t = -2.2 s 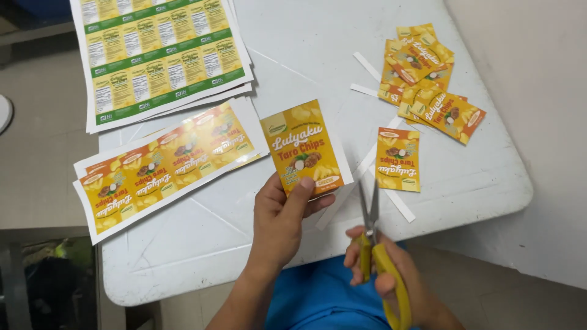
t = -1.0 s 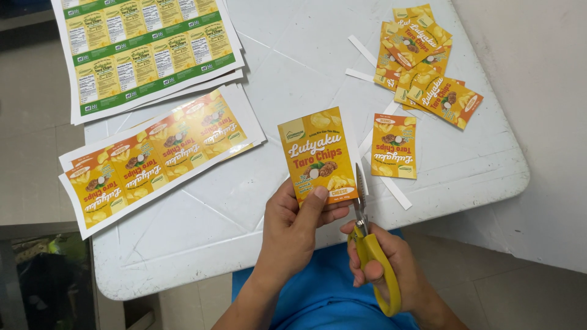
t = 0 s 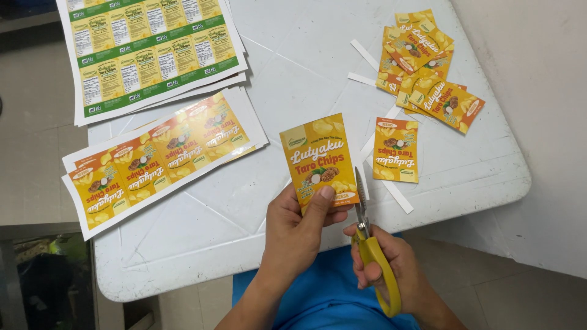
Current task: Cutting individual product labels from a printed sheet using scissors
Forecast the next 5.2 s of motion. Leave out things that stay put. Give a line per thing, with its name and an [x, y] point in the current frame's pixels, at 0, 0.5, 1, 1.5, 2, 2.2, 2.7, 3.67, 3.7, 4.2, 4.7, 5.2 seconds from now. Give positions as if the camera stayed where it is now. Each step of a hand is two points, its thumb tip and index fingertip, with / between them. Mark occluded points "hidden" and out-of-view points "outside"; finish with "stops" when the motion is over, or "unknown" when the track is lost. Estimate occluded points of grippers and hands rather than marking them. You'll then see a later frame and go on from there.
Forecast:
single taro chips label: [320, 163] [322, 165] [322, 165] [322, 165] [331, 178] [331, 178] [330, 178] [337, 192] [337, 192] [340, 199] [341, 201] [333, 203]
left hand: [328, 187]/[334, 179] [329, 189]/[333, 180] [330, 189]/[335, 182] [330, 189]/[334, 181] [337, 202]/[344, 195] [337, 202]/[345, 196] [337, 202]/[345, 196] [343, 215]/[351, 212] [342, 215]/[351, 212] [345, 224]/[350, 231] [346, 225]/[352, 232] [338, 227]/[345, 228]
right hand: [374, 272]/[342, 234] [372, 273]/[344, 234] [371, 274]/[344, 235] [357, 263]/[344, 235] [376, 270]/[345, 241] [375, 270]/[353, 253] [359, 262]/[345, 239] [372, 269]/[349, 243] [371, 268]/[349, 243] [377, 270]/[349, 247] [365, 265]/[349, 248] [359, 253]/[346, 250]

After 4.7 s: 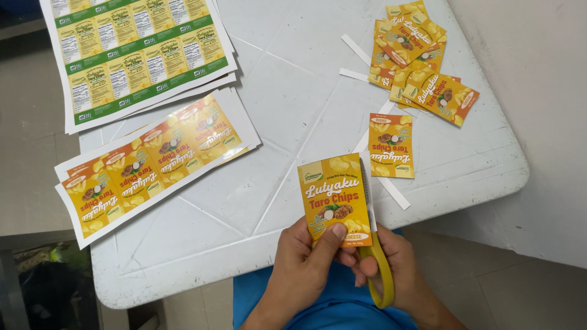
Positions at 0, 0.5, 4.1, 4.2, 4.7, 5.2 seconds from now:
yellow-handled scissors: [374, 238] [369, 244] hidden [393, 223] [395, 225] [367, 208]
single taro chips label: [336, 201] [329, 204] [422, 60] stops
strip of four yellow labels: [156, 168] [156, 168] [99, 177] [94, 184] [75, 192] [161, 156]
left hand: [342, 225]/[349, 232] [335, 227]/[342, 227] [133, 181]/[96, 150] [111, 172]/[92, 168] [48, 181]/[45, 181] [214, 202]/[197, 181]
right hand: [362, 265]/[347, 247] [357, 253]/[344, 250] unknown

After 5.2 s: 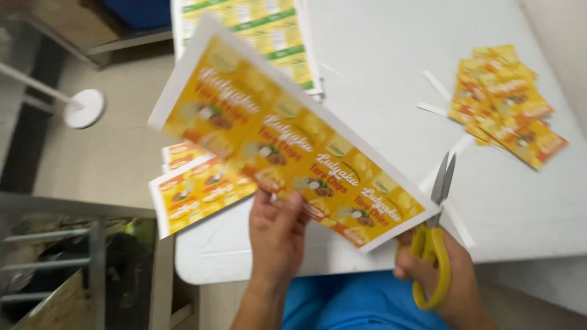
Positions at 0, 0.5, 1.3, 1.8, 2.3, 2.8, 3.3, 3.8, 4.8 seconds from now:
yellow-handled scissors: [431, 229] [424, 260] [428, 247] stops
strip of four yellow labels: [289, 147] [268, 164] [296, 186] [296, 185] [298, 187] [295, 183] [296, 182] [297, 183] [301, 198]
left hand: [298, 196]/[283, 176] [331, 185]/[334, 180] [352, 205]/[357, 207] [351, 206]/[352, 201] [352, 208]/[355, 202] [352, 206]/[356, 199] [346, 210]/[346, 203] [325, 203]/[308, 182] [329, 216]/[314, 197]
right hand: [398, 254]/[405, 241] [447, 299]/[393, 250] [446, 279]/[397, 234] [446, 283]/[398, 235] [443, 281]/[396, 237] [436, 281]/[396, 239] [432, 279]/[399, 240] [427, 278]/[398, 242] [438, 280]/[399, 243]

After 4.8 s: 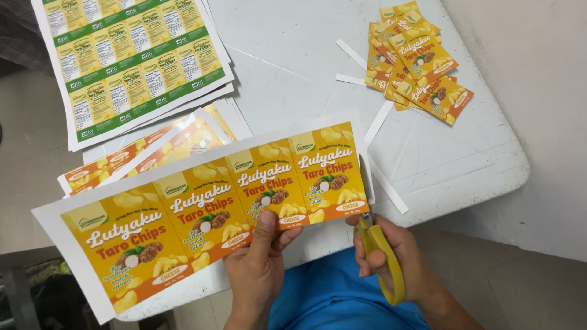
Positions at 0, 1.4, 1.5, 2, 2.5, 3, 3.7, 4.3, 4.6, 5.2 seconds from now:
yellow-handled scissors: [370, 226] [375, 232] [377, 232] [380, 233] [382, 233] [382, 231] [389, 214] [413, 206] [403, 226] [351, 247]
strip of four yellow labels: [237, 202] [240, 215] [242, 219] [244, 223] [246, 224] [249, 228] [241, 216] [271, 194] [236, 177] [266, 183]
left hand: [268, 215]/[252, 196] [271, 230]/[251, 208] [275, 235]/[257, 212] [275, 239]/[257, 216] [276, 240]/[259, 216] [280, 244]/[267, 220] [272, 236]/[273, 228] [283, 229]/[283, 215] [259, 195]/[258, 183] [291, 198]/[301, 201]
right hand: [379, 260]/[345, 225] [382, 264]/[354, 242] [381, 263]/[351, 235] [379, 263]/[353, 237] [382, 262]/[355, 237] [386, 264]/[352, 231] [365, 242]/[370, 226] [374, 234]/[391, 225] [422, 260]/[374, 214] [362, 287]/[326, 238]

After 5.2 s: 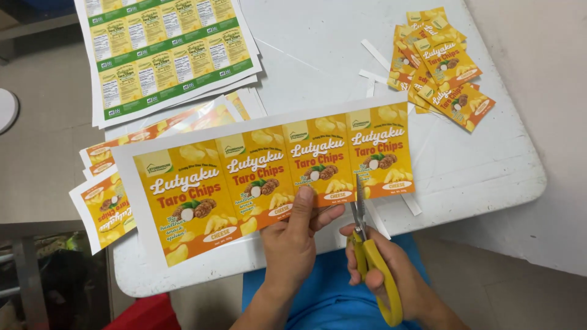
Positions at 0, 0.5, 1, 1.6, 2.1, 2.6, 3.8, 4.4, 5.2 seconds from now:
yellow-handled scissors: [364, 242] [389, 241] [372, 244] [376, 247] [377, 249] [377, 250] [376, 249] [379, 247] [381, 248]
strip of four yellow labels: [284, 172] [291, 154] [281, 118] [298, 111] [303, 116] [303, 117] [302, 119] [305, 114] [309, 125]
left hand: [308, 189]/[317, 194] [269, 166]/[267, 158] [273, 145]/[236, 128] [305, 158]/[270, 120] [309, 164]/[275, 128] [309, 166]/[276, 128] [307, 164]/[274, 129] [291, 143]/[268, 118] [298, 154]/[271, 127]
right hand: [376, 280]/[339, 233] [405, 277]/[362, 234] [389, 271]/[347, 243] [392, 281]/[349, 241] [391, 286]/[350, 242] [392, 285]/[350, 242] [385, 280]/[353, 245] [383, 279]/[357, 243] [378, 276]/[358, 245]

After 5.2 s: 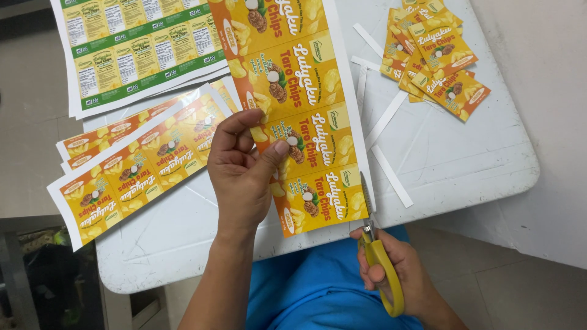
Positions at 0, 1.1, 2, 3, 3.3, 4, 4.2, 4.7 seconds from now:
yellow-handled scissors: [373, 241] [376, 241] [378, 243] [385, 243] [385, 243] [393, 247] [389, 250] [387, 244]
strip of four yellow labels: [298, 115] [307, 127] [308, 127] [319, 142] [319, 143] [328, 149] [327, 158] [327, 165]
left hand: [286, 145]/[258, 117] [296, 160]/[271, 134] [297, 160]/[272, 134] [307, 174]/[286, 150] [307, 174]/[285, 149] [320, 171]/[311, 145] [317, 175]/[305, 153] [321, 187]/[305, 157]
right hand: [369, 270]/[350, 239] [383, 273]/[361, 263] [368, 271]/[363, 265] [379, 268]/[362, 253] [378, 267]/[363, 254] [381, 272]/[363, 250] [363, 277]/[361, 248] [360, 277]/[362, 246]

